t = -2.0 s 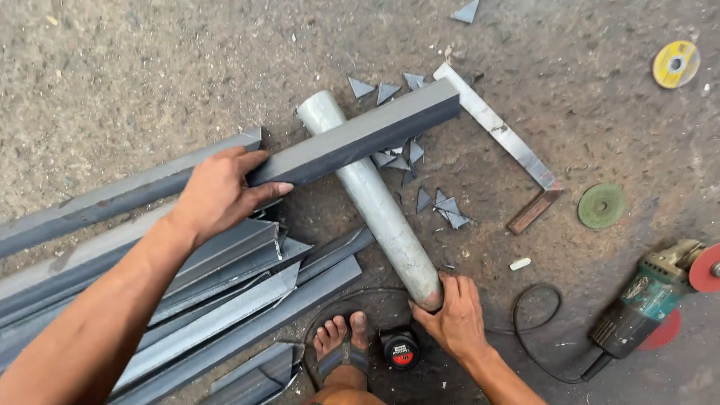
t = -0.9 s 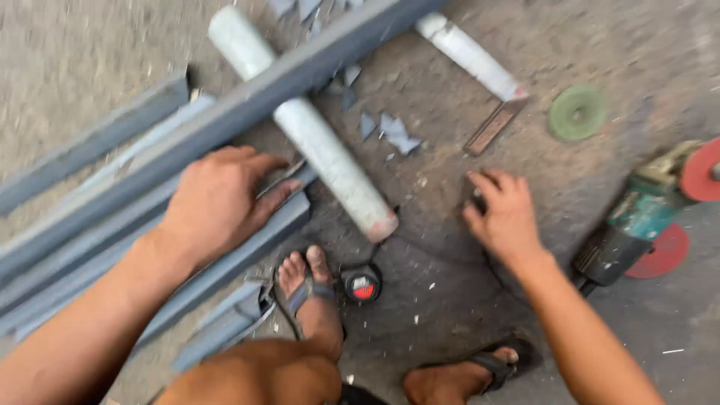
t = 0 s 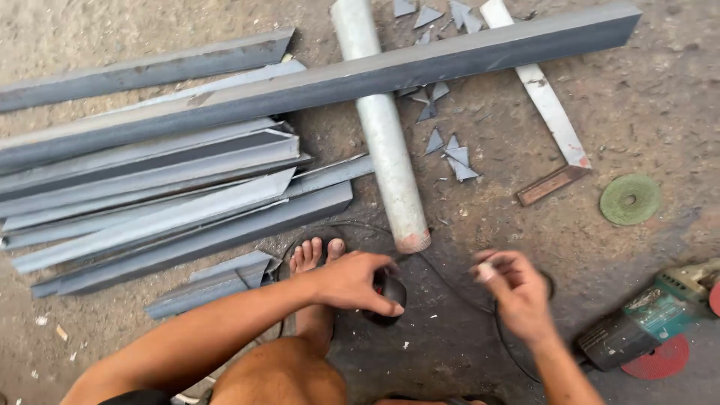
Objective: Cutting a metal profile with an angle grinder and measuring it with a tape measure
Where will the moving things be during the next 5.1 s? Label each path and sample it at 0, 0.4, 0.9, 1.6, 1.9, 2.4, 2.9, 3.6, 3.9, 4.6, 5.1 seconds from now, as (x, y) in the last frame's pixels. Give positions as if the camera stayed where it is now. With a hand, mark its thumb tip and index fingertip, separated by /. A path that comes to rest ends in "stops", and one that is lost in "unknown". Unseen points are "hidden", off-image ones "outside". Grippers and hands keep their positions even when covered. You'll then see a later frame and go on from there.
red and black tape measure: (385, 299) (428, 202) (380, 195) (284, 125) (302, 123) (306, 120) (309, 120) hidden hidden hidden (303, 132)
white chalk piece: (485, 271) (472, 199) hidden hidden hidden (477, 65) (425, 65) (412, 59) (412, 58) (425, 116) (483, 154)
left hand: (399, 310)/(396, 276) (415, 224)/(446, 171) (383, 222)/(407, 130) (307, 83)/(299, 91) (308, 92)/(298, 91) (304, 95)/(303, 86) (306, 93)/(302, 89) (306, 93)/(301, 89) (306, 94)/(300, 90) (305, 93)/(301, 90) (305, 95)/(308, 89)
right hand: (484, 273)/(487, 263) (471, 203)/(457, 191) (377, 166)/(383, 160) (632, 3)/(639, 2) (636, 45)/(660, 27) (473, 73)/(477, 59) (432, 72)/(442, 72) (422, 68)/(424, 63) (421, 65)/(423, 61) (433, 126)/(438, 125) (473, 160)/(475, 153)

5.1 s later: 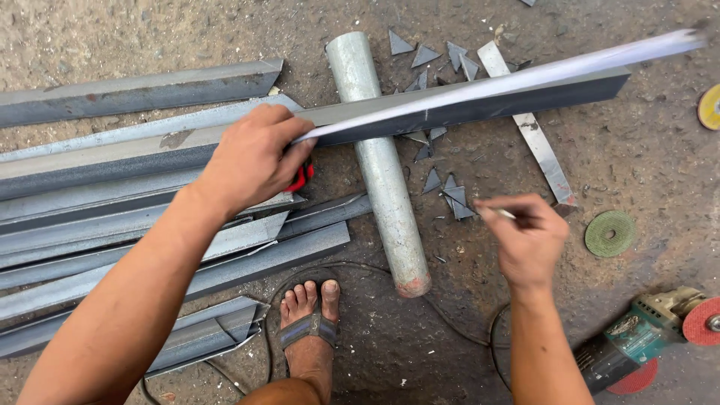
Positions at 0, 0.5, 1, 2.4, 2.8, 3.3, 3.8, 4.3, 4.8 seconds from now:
long grey steel angle bar: (317, 129) (317, 129) (317, 129) (317, 129) (311, 126) (334, 133) (380, 143) (386, 165) (353, 145)
red and black tape measure: (299, 174) (365, 328) (392, 293) (373, 324) stops
white chalk piece: (503, 213) (536, 289) hidden hidden hidden hidden hidden (485, 269) hidden
steel try square with brown handle: (540, 149) (540, 149) (540, 149) (540, 157) (551, 192) (507, 217) outside (506, 146) (378, 171)
left hand: (309, 144)/(311, 135) (406, 301)/(409, 292) (420, 230)/(436, 250) (380, 229)/(372, 201) (308, 155)/(288, 122) (329, 163)/(306, 131) (367, 171)/(358, 120) (457, 238)/(462, 200) (346, 166)/(323, 137)
right hand: (484, 211)/(488, 205) (516, 299)/(523, 287) (387, 346)/(437, 292) (543, 225)/(552, 246) (562, 273)/(553, 297) (540, 294)/(541, 308) (678, 372)/(671, 366) (458, 241)/(456, 254) (399, 252)/(393, 251)

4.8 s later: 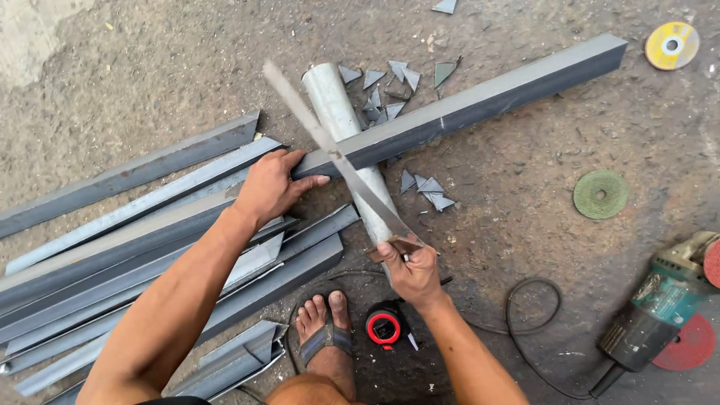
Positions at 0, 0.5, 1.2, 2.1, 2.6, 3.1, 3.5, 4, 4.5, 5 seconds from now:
long grey steel angle bar: (326, 162) (341, 158) (335, 165) stops
steel try square with brown handle: (354, 180) (332, 173) (425, 94) (449, 83) (449, 85) (449, 76) (450, 80) (450, 81) (452, 79) (447, 71)
left hand: (323, 180)/(303, 162) (336, 178)/(305, 154) (432, 189)/(446, 155) (436, 162)/(443, 145) (431, 170)/(444, 129) (413, 159)/(451, 133) (414, 160)/(452, 131) (416, 158)/(453, 131) (407, 166)/(450, 130) (406, 168)/(448, 130)
right hand: (383, 245)/(378, 246) (377, 246)/(372, 256) (445, 170)/(433, 176) (463, 137)/(449, 142) (470, 140)/(456, 144) (464, 139)/(448, 141) (466, 139)/(453, 140) (465, 139)/(453, 141) (482, 142)/(475, 141) (487, 128)/(491, 120)

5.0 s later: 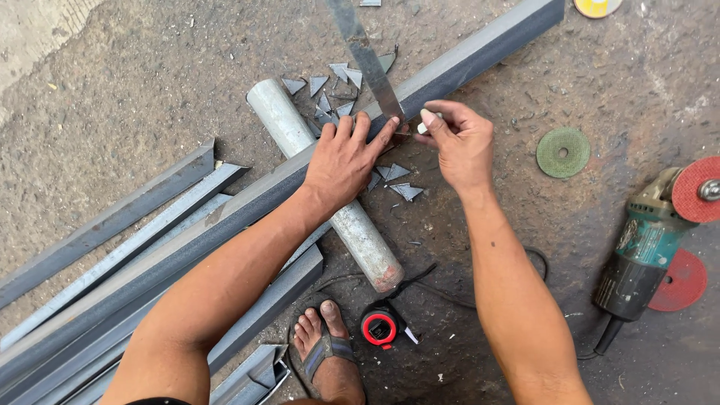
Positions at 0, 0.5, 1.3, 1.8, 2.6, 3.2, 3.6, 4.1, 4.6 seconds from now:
white chalk piece: (425, 125) (421, 113) (412, 109) (402, 109) (414, 116) (405, 111) (428, 140) (441, 107) hidden
steel try square with brown handle: (369, 65) (370, 66) (371, 64) (371, 64) (374, 67) (374, 67) (375, 69) (330, 46) (424, 92)
left hand: (362, 167)/(391, 121) (362, 160)/(389, 122) (365, 159)/(389, 123) (364, 157)/(389, 124) (363, 161)/(392, 122) (363, 162)/(389, 122) (358, 165)/(378, 129) (293, 100)/(303, 105) (323, 86)/(324, 105)
right hand: (425, 112)/(427, 103) (414, 110)/(427, 103) (412, 111)/(417, 103) (407, 115)/(406, 107) (422, 122)/(417, 109) (410, 116)/(405, 109) (430, 142)/(433, 138) (436, 85)/(440, 79) (490, 133)/(491, 124)

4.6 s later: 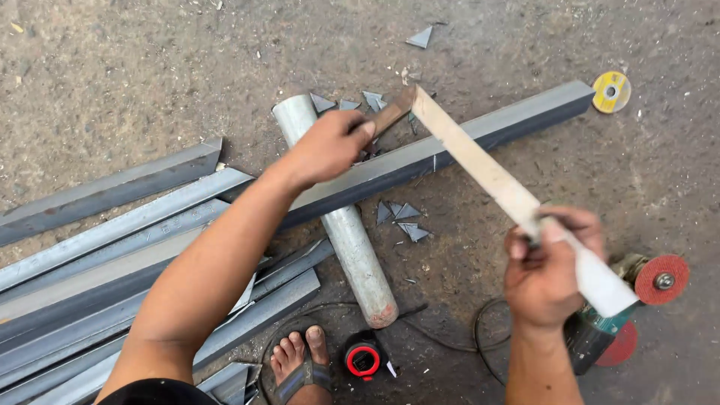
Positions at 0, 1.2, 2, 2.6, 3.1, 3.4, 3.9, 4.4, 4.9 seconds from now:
steel try square with brown handle: (484, 169) (456, 204) stops
left hand: (373, 127)/(368, 145) (391, 179)/(408, 130) stops
right hand: (545, 228)/(548, 220) (456, 249)/(479, 240) (472, 245)/(480, 244) (472, 244)/(479, 246) (473, 245)/(479, 245) (474, 245)/(480, 245) (472, 246)/(480, 245) (460, 251)/(479, 241) (469, 247)/(482, 242)

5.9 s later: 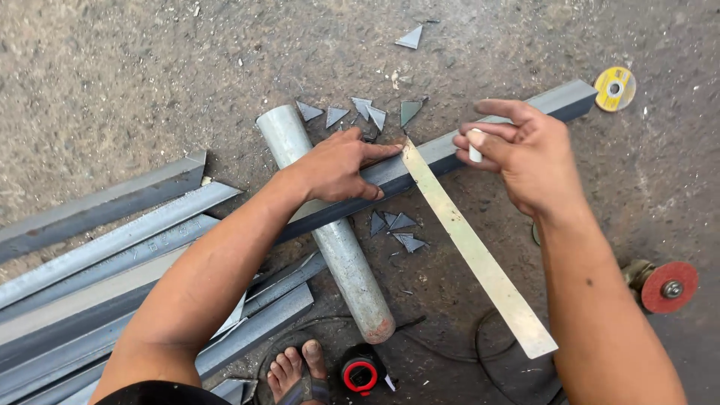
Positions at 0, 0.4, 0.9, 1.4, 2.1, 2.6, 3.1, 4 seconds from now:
white chalk piece: (475, 150) (432, 133) (421, 140) (419, 137) (421, 142) (423, 146) (444, 217) (471, 310)
steel try square with brown handle: (459, 228) (458, 226) (455, 225) (457, 226) (458, 227) (457, 228) (456, 228) (446, 353)
left hand: (382, 198)/(404, 148) (380, 197)/(399, 151) (380, 196)/(398, 152) (380, 197)/(399, 152) (381, 196)/(400, 153) (381, 196)/(400, 154) (380, 197)/(399, 152) (400, 332)/(409, 314)
right hand: (471, 139)/(477, 109) (436, 142)/(437, 114) (425, 138)/(425, 130) (424, 133)/(423, 131) (416, 142)/(416, 142) (425, 141)/(427, 140) (415, 142)/(415, 141) (494, 326)/(495, 311)

